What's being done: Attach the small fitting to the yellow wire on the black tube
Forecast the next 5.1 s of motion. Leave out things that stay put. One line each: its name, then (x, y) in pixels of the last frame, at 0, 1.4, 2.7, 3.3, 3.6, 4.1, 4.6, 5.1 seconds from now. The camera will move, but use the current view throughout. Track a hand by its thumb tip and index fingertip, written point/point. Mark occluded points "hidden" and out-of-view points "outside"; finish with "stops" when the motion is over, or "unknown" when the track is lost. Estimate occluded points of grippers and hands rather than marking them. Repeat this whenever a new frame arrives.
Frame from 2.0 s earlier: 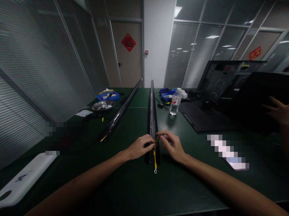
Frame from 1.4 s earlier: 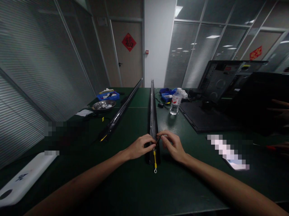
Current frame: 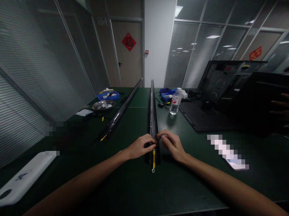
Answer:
right hand: (162, 137)/(157, 137) (163, 137)/(158, 136) (161, 137)/(157, 133) (161, 138)/(158, 133) (161, 140)/(158, 134) (160, 140)/(157, 136) (158, 139)/(154, 141) (157, 141)/(156, 144)

